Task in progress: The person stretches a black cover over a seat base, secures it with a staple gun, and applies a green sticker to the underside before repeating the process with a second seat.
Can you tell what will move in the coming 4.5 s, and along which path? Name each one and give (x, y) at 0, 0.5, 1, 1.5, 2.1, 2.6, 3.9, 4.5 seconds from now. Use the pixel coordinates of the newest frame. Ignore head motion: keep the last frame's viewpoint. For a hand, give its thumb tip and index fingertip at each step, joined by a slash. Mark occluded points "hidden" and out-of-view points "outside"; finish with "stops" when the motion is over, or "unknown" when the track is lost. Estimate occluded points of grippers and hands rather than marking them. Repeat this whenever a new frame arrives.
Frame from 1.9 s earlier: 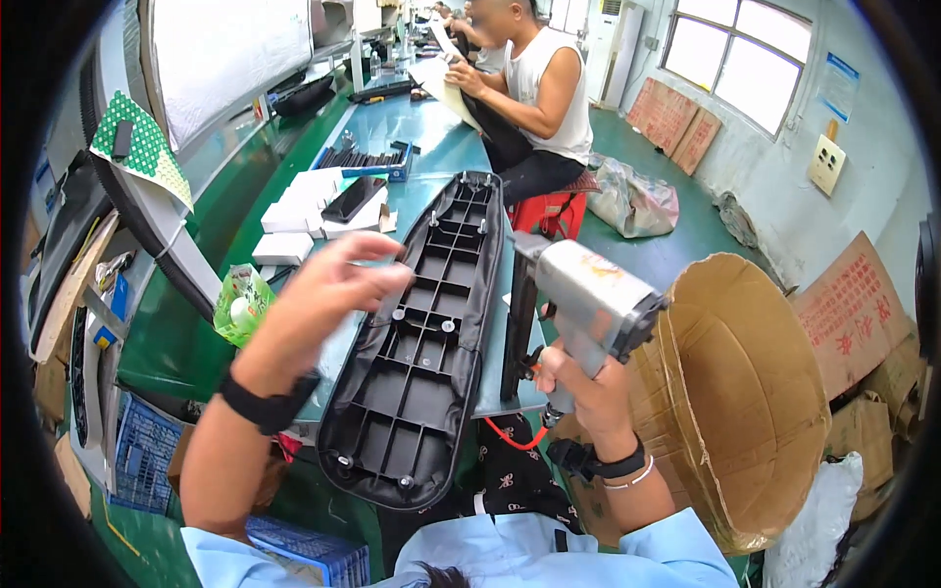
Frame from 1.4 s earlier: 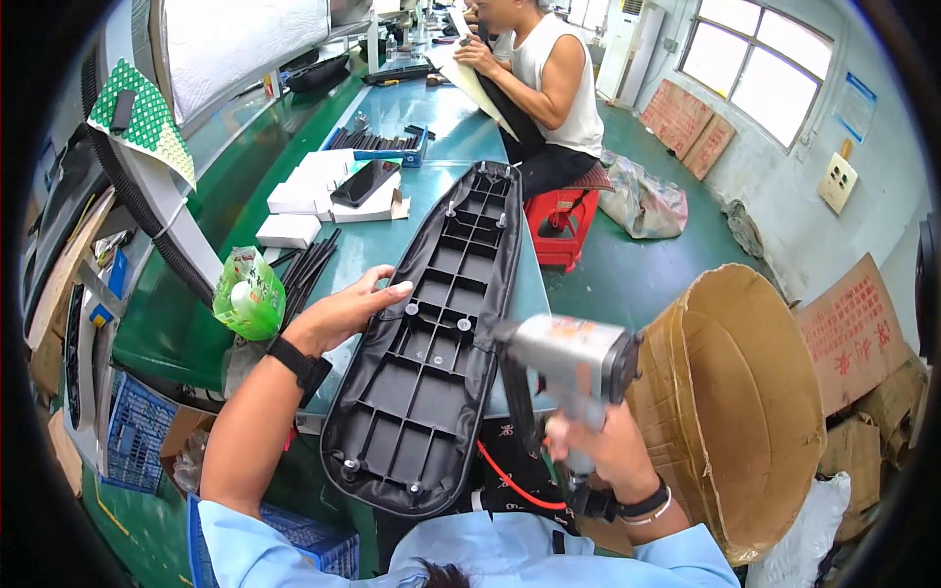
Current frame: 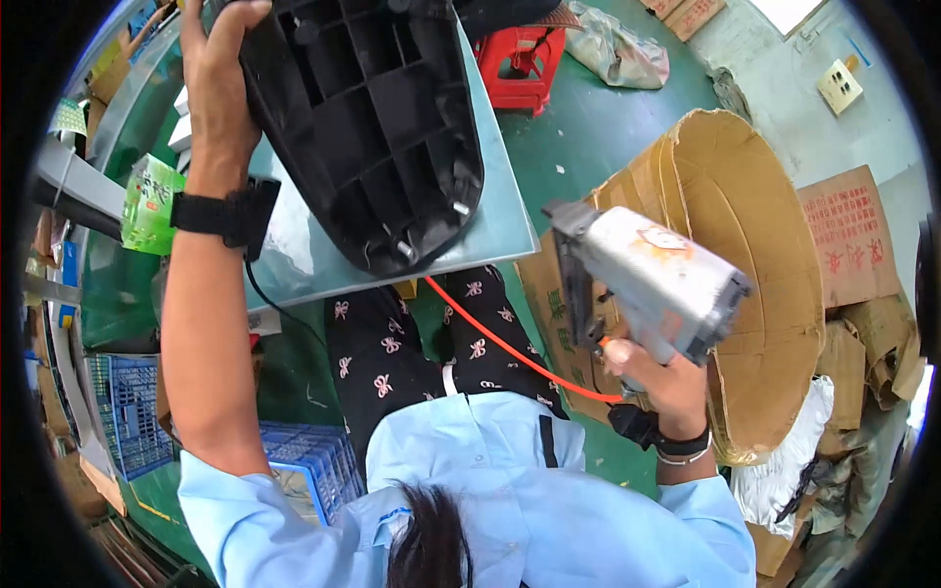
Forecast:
black covered seat base: (360, 96) (371, 131) (355, 154) (332, 163) (220, 127) (120, 86) (246, 260) (246, 260)
silver pneumatic staple gun: (647, 287) (520, 291) (506, 272) (502, 307) (496, 305) (591, 237) (412, 181) (412, 181)
left hand: (254, 7)/outside outside (266, 8)/outside (208, 71)/(162, 43) (171, 206)/(112, 197) (128, 298)/(92, 244) unknown
right hand: (605, 348)/(617, 315) (518, 353)/(528, 331) (510, 333)/(525, 322) (509, 364)/(504, 341) (493, 363)/(480, 342) (566, 309)/(573, 247) (307, 412)/(245, 328) (92, 119)/(118, 95)

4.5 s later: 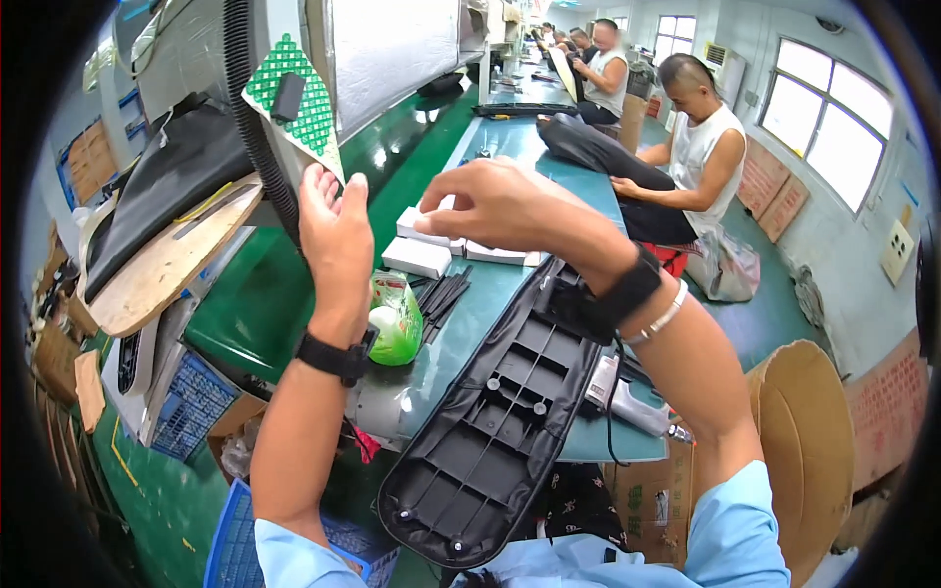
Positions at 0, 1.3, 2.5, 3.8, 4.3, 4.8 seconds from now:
sheet of green dot stickers: (298, 110) (317, 180) (321, 171) hidden (314, 169) (314, 169)
left hand: (358, 176)/(331, 162) (354, 240)/(351, 237) (387, 251)/(382, 241) (333, 448)/(344, 446) (349, 488)/(359, 477) (401, 521)/(410, 489)
right hand: (425, 227)/(440, 218) (382, 221)/(385, 198) (395, 251)/(410, 245) (474, 448)/(474, 441) (497, 452)/(468, 437) (587, 391)/(582, 370)

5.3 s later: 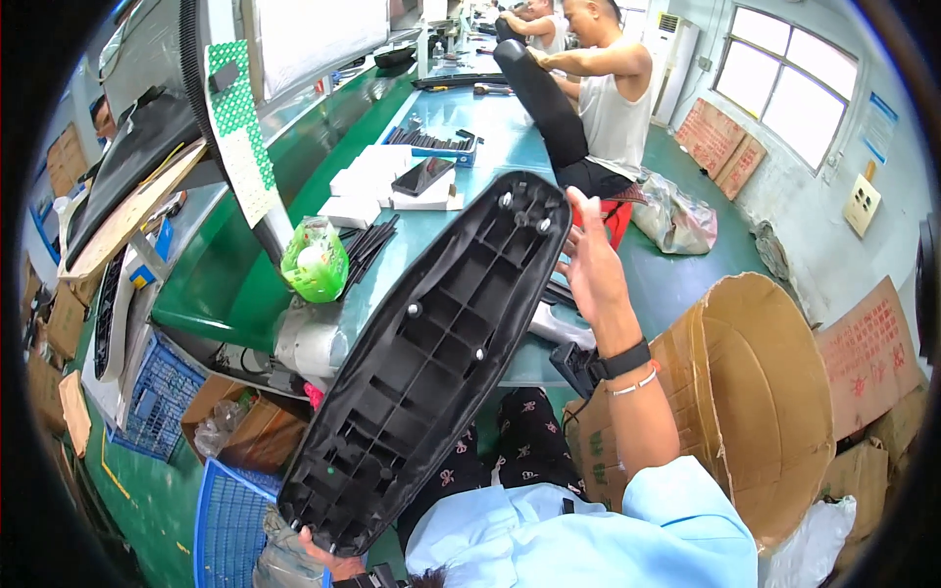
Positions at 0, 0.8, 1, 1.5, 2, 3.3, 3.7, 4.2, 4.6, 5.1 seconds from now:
black covered seat base: (426, 353) (227, 440) (206, 390) (219, 292) (335, 178) stops
small round green sticker: (331, 470) (253, 542) (213, 462) hidden hidden hidden hidden hidden hidden hidden
left hand: (301, 532)/(308, 498) outside/(270, 584) (222, 531)/(220, 507) (188, 329)/(210, 330) (278, 342)/(404, 352) (381, 496)/(577, 518) (400, 463)/(542, 508) (364, 459)/(492, 514) (372, 478)/(474, 504) (494, 511)/(523, 488)
right hand: (595, 205)/(563, 194) (305, 369)/(287, 338) (371, 355)/(357, 340) (477, 372)/(471, 364) (481, 384)/(474, 373) stops

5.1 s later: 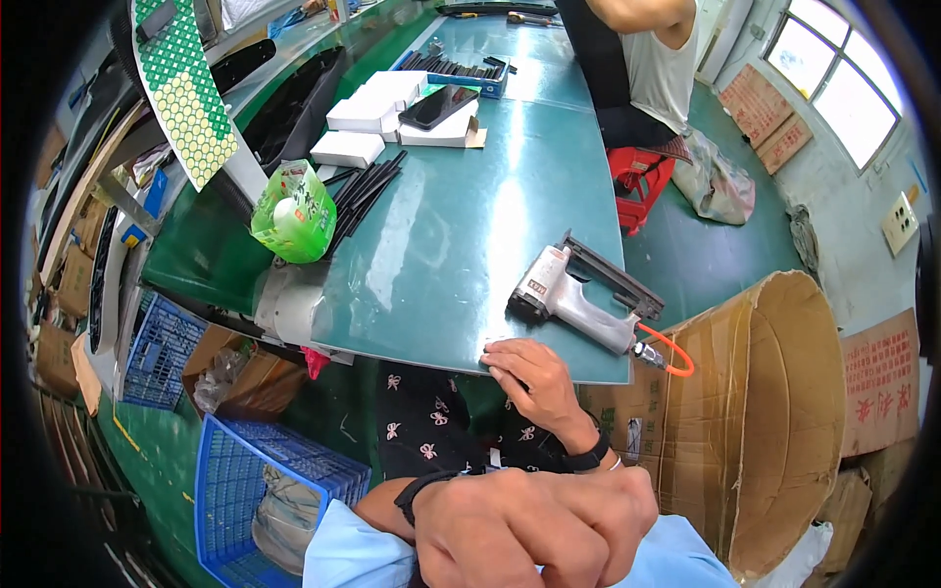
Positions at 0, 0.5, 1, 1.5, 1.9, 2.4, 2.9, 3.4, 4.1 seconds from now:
left hand: outside outside outside outside/(603, 566) (477, 405)/(470, 392) (479, 392)/(471, 375) (485, 380)/(475, 372) (481, 390)/(468, 367) (504, 453)/(500, 450)
right hand: (499, 370)/(490, 360) (499, 370)/(493, 361) (500, 370)/(490, 359) (499, 370)/(491, 359) (500, 373)/(493, 361) (496, 381)/(488, 368) (498, 380)/(495, 368) (488, 436)/(485, 427) (498, 430)/(500, 425)

